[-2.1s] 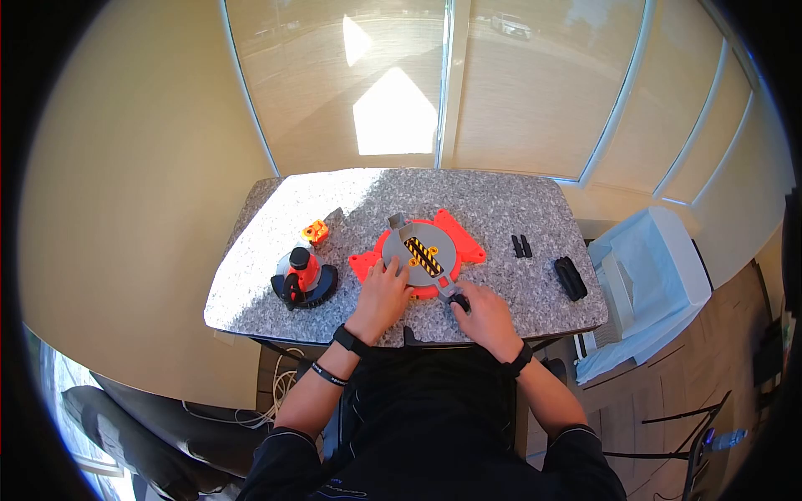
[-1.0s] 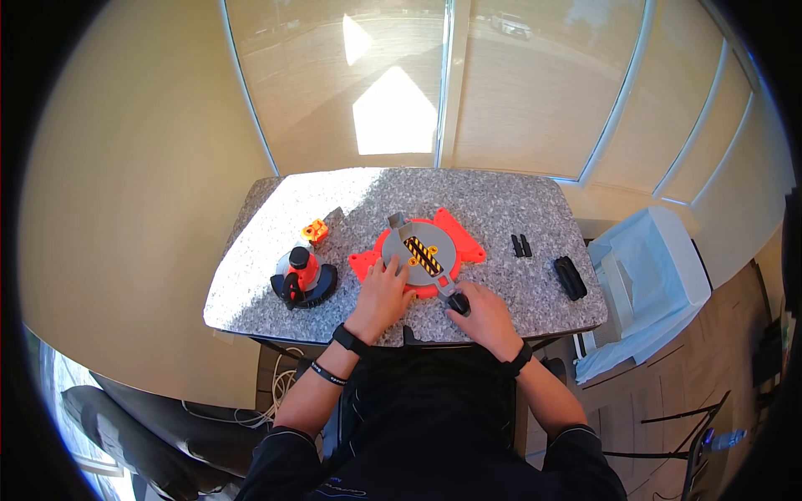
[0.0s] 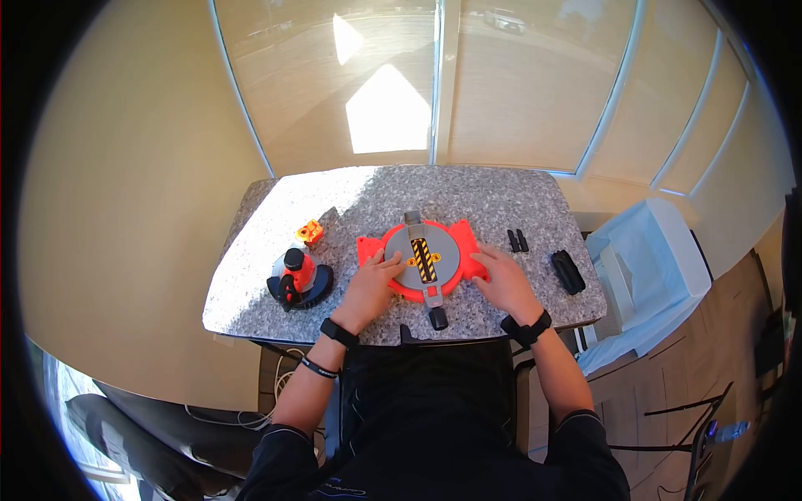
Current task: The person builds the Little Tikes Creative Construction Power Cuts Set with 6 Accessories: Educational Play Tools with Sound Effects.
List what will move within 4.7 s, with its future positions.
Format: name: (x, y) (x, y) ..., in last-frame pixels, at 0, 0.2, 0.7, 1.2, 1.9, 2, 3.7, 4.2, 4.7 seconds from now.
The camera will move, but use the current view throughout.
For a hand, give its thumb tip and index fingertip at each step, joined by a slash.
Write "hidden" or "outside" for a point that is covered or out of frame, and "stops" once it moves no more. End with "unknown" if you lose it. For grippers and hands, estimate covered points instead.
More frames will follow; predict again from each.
small black plastic fence piece: (523, 240) (523, 240) (523, 240) (523, 240) (523, 239) (523, 239) (454, 250) stops
left hand: (390, 291)/(403, 261) (385, 288)/(402, 260) (381, 288)/(374, 255) (379, 292)/(370, 261) (389, 306)/(391, 279) stops
right hand: (476, 275)/(474, 251) (472, 277)/(470, 258) (474, 285)/(473, 266) (506, 242)/(511, 234) (521, 241)/(527, 231) (520, 241)/(527, 232) (469, 247)/(460, 243) stops

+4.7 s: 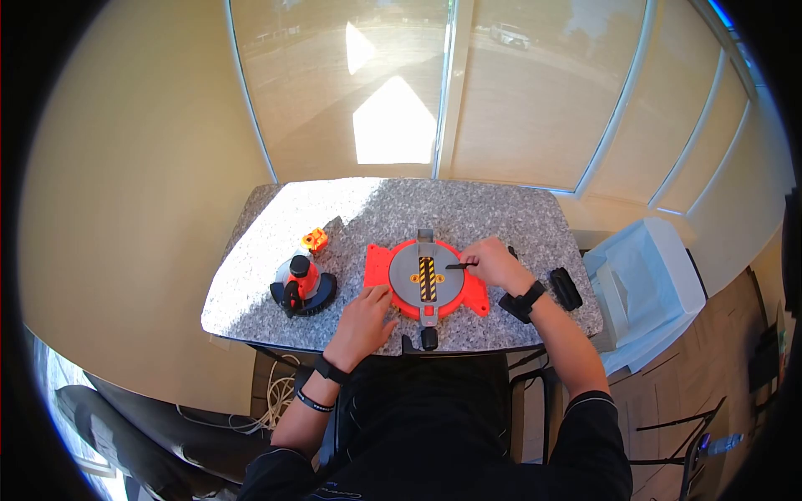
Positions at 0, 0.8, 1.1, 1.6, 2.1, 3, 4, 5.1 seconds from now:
small black plastic fence piece: (513, 253) (513, 253) (513, 253) (513, 256) (511, 257) (487, 261) (409, 265) (395, 263)
left hand: (394, 320)/(393, 291) (394, 316)/(392, 292) (395, 315)/(392, 291) (399, 315)/(398, 292) (399, 313)/(396, 290) (413, 301)/(416, 278) (399, 267)/(406, 258) (381, 258)/(391, 255)
right hand: (471, 262)/(464, 259) (484, 252)/(476, 244) (509, 242)/(504, 234) (509, 257)/(517, 249) (508, 259)/(515, 252) (492, 257)/(492, 246) (453, 285)/(453, 273) (458, 301)/(453, 290)

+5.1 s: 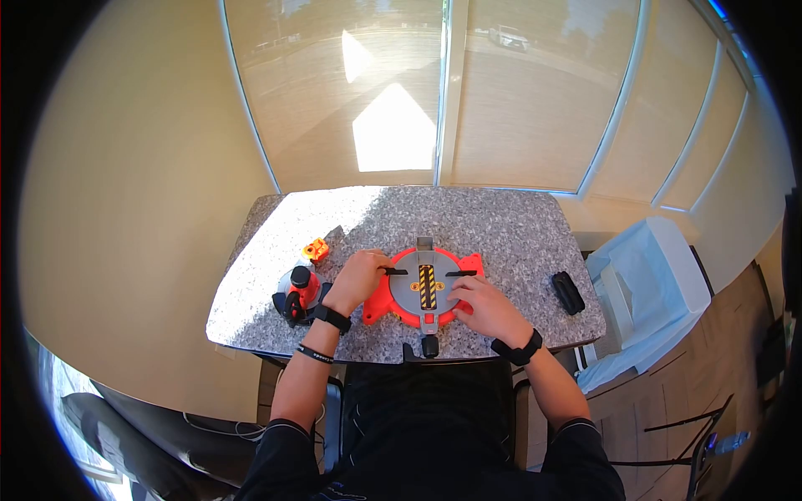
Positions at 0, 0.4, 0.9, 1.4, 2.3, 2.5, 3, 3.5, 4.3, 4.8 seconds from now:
red and black toy saw head: (305, 289) (305, 289) (305, 289) (305, 289) (305, 289) (305, 289) (305, 286) (305, 287) (308, 279) (340, 265)
left hand: (380, 267)/(390, 264) (380, 269)/(388, 264) (380, 269)/(389, 266) (381, 270)/(390, 266) (392, 298)/(390, 271) (372, 299)/(371, 272) (309, 291)/(289, 263) (307, 296)/(290, 272) (301, 289)/(286, 263) (333, 293)/(333, 255)
right hand: (458, 309)/(453, 297) (457, 309)/(454, 297) (457, 310)/(452, 299) (456, 310)/(452, 298) (456, 311)/(453, 298) (456, 312)/(453, 299) (456, 312)/(454, 299) (458, 313)/(454, 300) (461, 310)/(457, 296) (451, 280)/(441, 250)

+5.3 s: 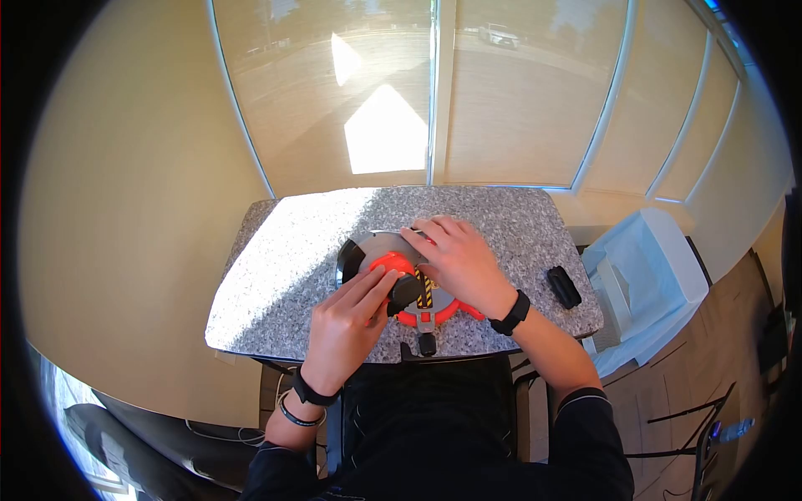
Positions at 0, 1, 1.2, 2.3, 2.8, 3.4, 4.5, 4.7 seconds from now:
red and black toy saw head: (385, 266) (406, 260) (411, 253) (431, 217) (435, 221) (437, 229) (433, 234) (433, 237)
left hand: (378, 301)/(393, 270) (402, 300)/(423, 269) (407, 289)/(414, 246) (387, 299)/(378, 266) stops
right hand: (427, 264)/(406, 228) (440, 262)/(427, 231) (435, 256)/(428, 225) (422, 234)/(422, 217) (422, 232)/(422, 222) (427, 239)/(428, 227) (423, 236)/(413, 221) (423, 235)/(415, 226)

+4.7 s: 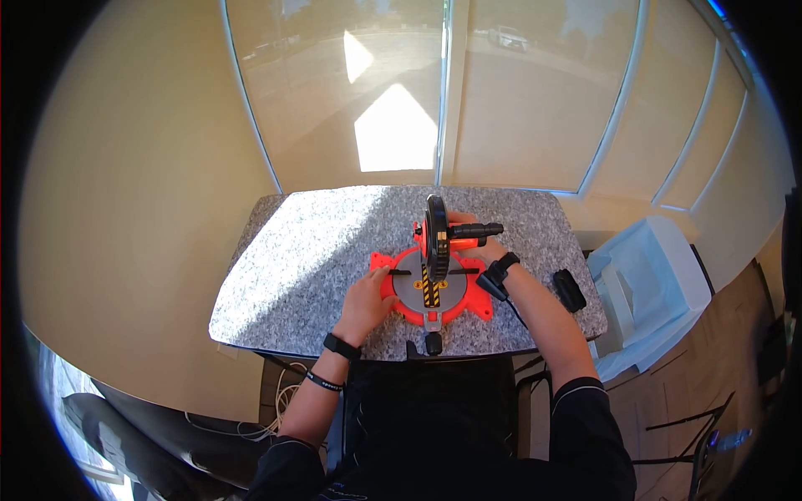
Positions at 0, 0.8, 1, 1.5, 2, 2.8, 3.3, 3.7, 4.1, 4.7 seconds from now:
red and black toy saw head: (442, 237) (443, 239) (443, 239) (443, 240) (444, 240) (443, 257) (442, 267) (442, 270) (442, 271) (443, 257)
right hand: (432, 235)/(425, 225) (432, 233)/(424, 224) (434, 235)/(426, 220) (497, 208)/(491, 193) (480, 242)/(478, 227) (480, 277)/(478, 263) (475, 305)/(473, 291) (472, 312)/(471, 301) (472, 310)/(472, 299) (477, 275)/(476, 260)

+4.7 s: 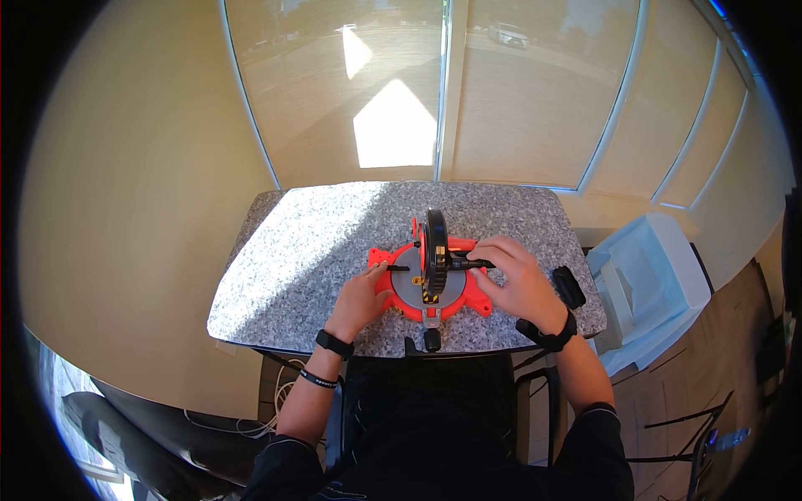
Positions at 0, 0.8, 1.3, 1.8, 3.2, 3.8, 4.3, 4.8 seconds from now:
red and black toy saw head: (441, 252) (442, 238) (441, 240) (441, 254) (441, 268) (442, 251) (442, 242) (442, 242)
right hand: (476, 271)/(475, 255) (478, 240)/(477, 225) (475, 245)/(474, 231) (474, 275)/(475, 263) (468, 308)/(470, 300) (479, 293)/(474, 271) (507, 276)/(504, 258) (548, 267)/(553, 257)

